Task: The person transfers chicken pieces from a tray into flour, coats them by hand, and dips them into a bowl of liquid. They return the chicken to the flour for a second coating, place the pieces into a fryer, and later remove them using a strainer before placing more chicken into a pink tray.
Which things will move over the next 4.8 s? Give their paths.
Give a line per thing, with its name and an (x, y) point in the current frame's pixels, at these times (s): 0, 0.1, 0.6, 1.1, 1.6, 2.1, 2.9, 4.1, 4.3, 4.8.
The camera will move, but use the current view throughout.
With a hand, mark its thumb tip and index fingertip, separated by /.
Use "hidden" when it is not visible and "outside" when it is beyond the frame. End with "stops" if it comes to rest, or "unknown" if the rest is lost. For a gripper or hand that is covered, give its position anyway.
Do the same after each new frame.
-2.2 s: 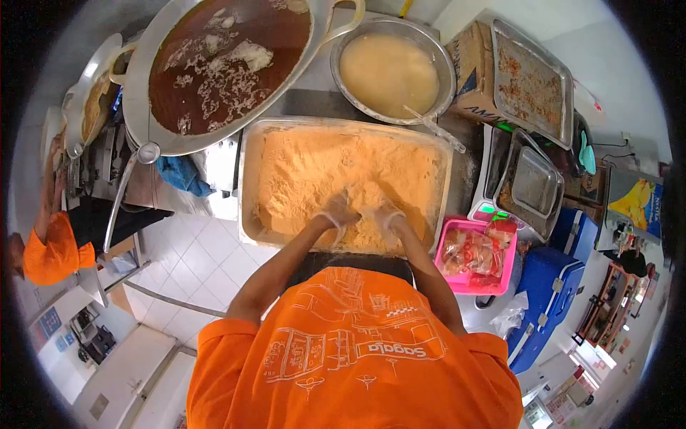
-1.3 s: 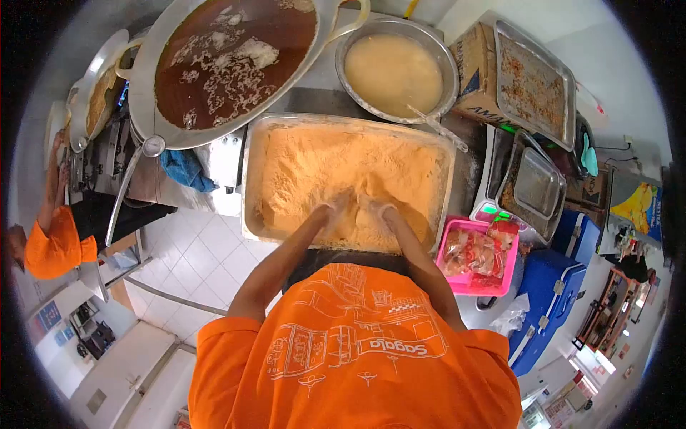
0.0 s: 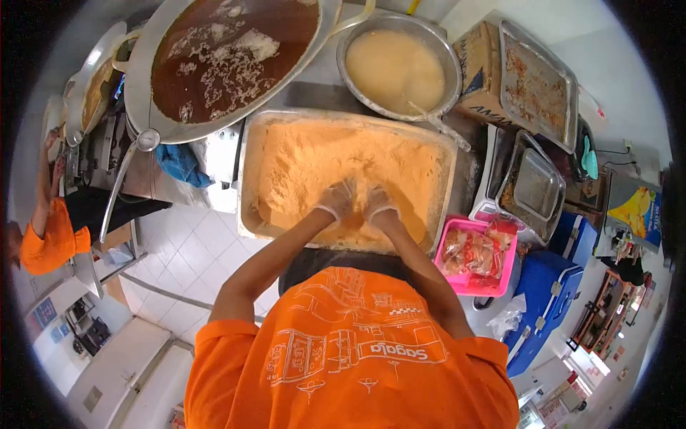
left hand: (345, 203)/(349, 185) (345, 199)/(352, 183) (342, 183)/(346, 175) (350, 202)/(347, 191) (356, 173)/(348, 172) (351, 206)/(350, 191) (354, 210)/(352, 194) (351, 205)/(353, 192) (352, 206)/(357, 191) (338, 206)/(343, 206)
right hand: (364, 205)/(369, 192) (368, 208)/(371, 197) (376, 194)/(377, 181) (367, 210)/(364, 192) (363, 194)/(366, 188) (372, 215)/(377, 212) (365, 203)/(368, 197) (372, 211)/(375, 204) (380, 203)/(383, 199) (378, 210)/(382, 207)

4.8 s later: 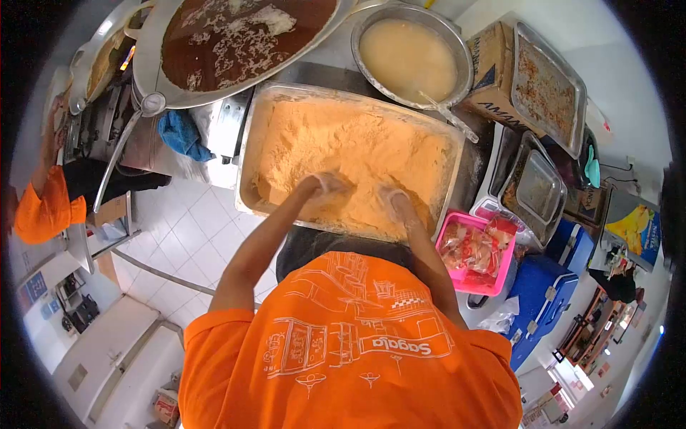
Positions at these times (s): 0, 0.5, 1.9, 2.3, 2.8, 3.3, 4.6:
left hand: (340, 189)/(344, 189) (354, 202)/(362, 180) (352, 154)/(345, 152) (354, 190)/(348, 184) (355, 183)/(361, 168) (352, 193)/(357, 173) (353, 191)/(350, 182)
right hand: (380, 197)/(383, 194) (371, 197)/(376, 188) (368, 158)/(375, 158) (371, 188)/(375, 179) (375, 188)/(375, 181) (367, 195)/(368, 186) (373, 189)/(375, 182)

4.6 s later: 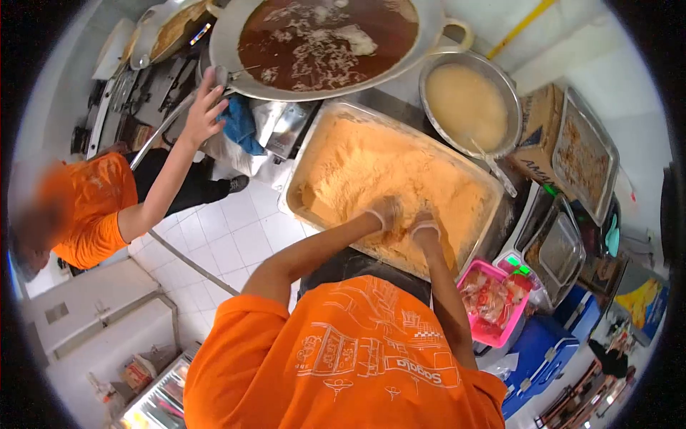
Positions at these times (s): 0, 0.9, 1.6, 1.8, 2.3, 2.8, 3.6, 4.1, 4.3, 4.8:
flour-coated chicken piece: hidden hidden hidden hidden (426, 218) (438, 224) (447, 240) outside (154, 4) (179, 18)
flour-coated chicken piece: hidden hidden hidden hidden (368, 177) (375, 203) (385, 204) (182, 171) (125, 152) (120, 53)
left hand: (391, 219)/(390, 210) (385, 225)/(386, 211) (376, 220)/(384, 208) (379, 218)/(379, 208) (371, 193)/(373, 184) (383, 211)/(380, 197) (384, 211)/(383, 207) (185, 179)/(185, 173) (127, 155)/(125, 148) (121, 57)/(120, 53)
right hand: (410, 223)/(413, 216) (409, 231)/(411, 222) (433, 223)/(436, 219) (405, 224)/(411, 218) (411, 217)/(419, 212) (421, 226)/(432, 226) (432, 238)/(443, 226) outside (154, 9)/(158, 0) outside

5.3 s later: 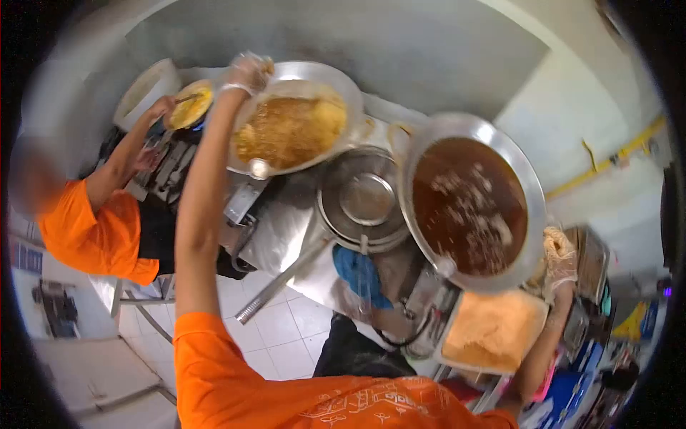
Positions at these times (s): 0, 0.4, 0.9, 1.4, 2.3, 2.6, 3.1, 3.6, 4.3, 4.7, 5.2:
flour-coated chicken piece: hidden hidden hidden hidden hidden hidden (503, 339) (510, 348) (566, 300) (358, 138) (281, 113)
flour-coated chicken piece: hidden hidden hidden hidden hidden hidden (483, 325) (477, 323) (420, 356) (274, 321) (188, 183)
left hand: (259, 70)/(259, 65) (508, 236)/(524, 227) (487, 341)/(483, 331) (494, 340)/(490, 327) (490, 339)/(485, 329) (485, 332)/(483, 323) (481, 332)/(483, 321) (480, 328)/(480, 319) (428, 363)/(417, 353) (290, 327)/(274, 319) (197, 185)/(189, 178)
right hand: (545, 244)/(544, 237) (498, 329)/(503, 323) (494, 345)/(498, 339) (503, 342)/(507, 337) (506, 341)/(505, 339) (500, 343)/(500, 340) (497, 342)/(499, 340) (503, 349)/(505, 345) (564, 307)/(563, 301) (362, 144)/(365, 142) (289, 110)/(293, 105)

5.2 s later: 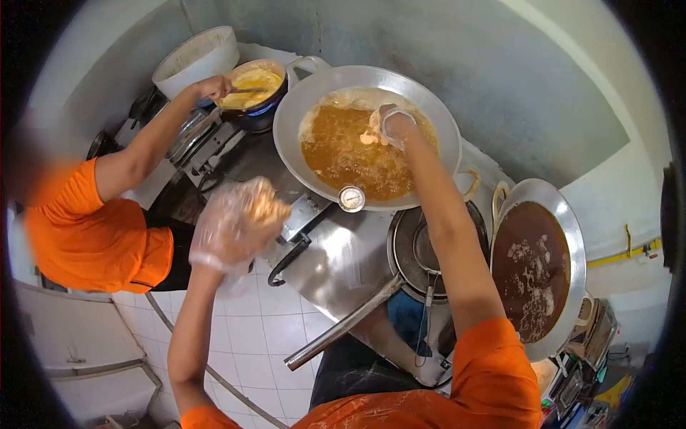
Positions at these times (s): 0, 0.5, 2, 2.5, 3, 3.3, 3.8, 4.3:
flour-coated chicken piece: (266, 208) (341, 121) hidden hidden hidden hidden hidden hidden
left hand: (283, 218)/(266, 199) (340, 113)/(338, 106) (483, 393)/(480, 389) (496, 391)/(501, 379) (499, 396)/(500, 385) (502, 385)/(500, 374) (501, 388)/(503, 378) (502, 385)/(502, 382)
right hand: (384, 129)/(388, 123) (500, 149)/(498, 139) (487, 391)/(488, 387) (513, 387)/(510, 386) (506, 388)/(509, 384) (508, 392)/(510, 388) (510, 387)/(512, 382) (515, 400)/(517, 397)

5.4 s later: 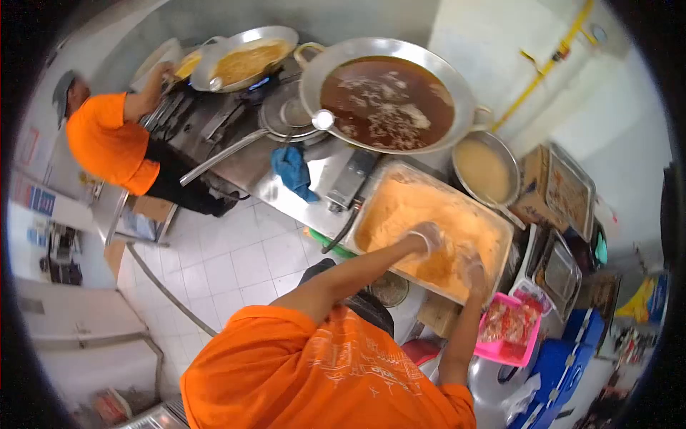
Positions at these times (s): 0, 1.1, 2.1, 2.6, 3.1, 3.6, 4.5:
flour-coated chicken piece: (466, 257) (262, 44) hidden hidden hidden hidden hidden
flour-coated chicken piece: (439, 236) (177, 92) hidden hidden hidden hidden hidden
left hand: (440, 239)/(432, 238) (172, 96)/(174, 96) outside (369, 18)/(371, 12) (435, 216)/(427, 206) (407, 241)/(391, 242) (466, 236)/(457, 229)
right hand: (461, 259)/(466, 252) (261, 42)/(265, 40) (427, 200)/(436, 199) (412, 222)/(420, 223) (454, 263)/(458, 265) (420, 245)/(422, 249) (450, 248)/(449, 240)

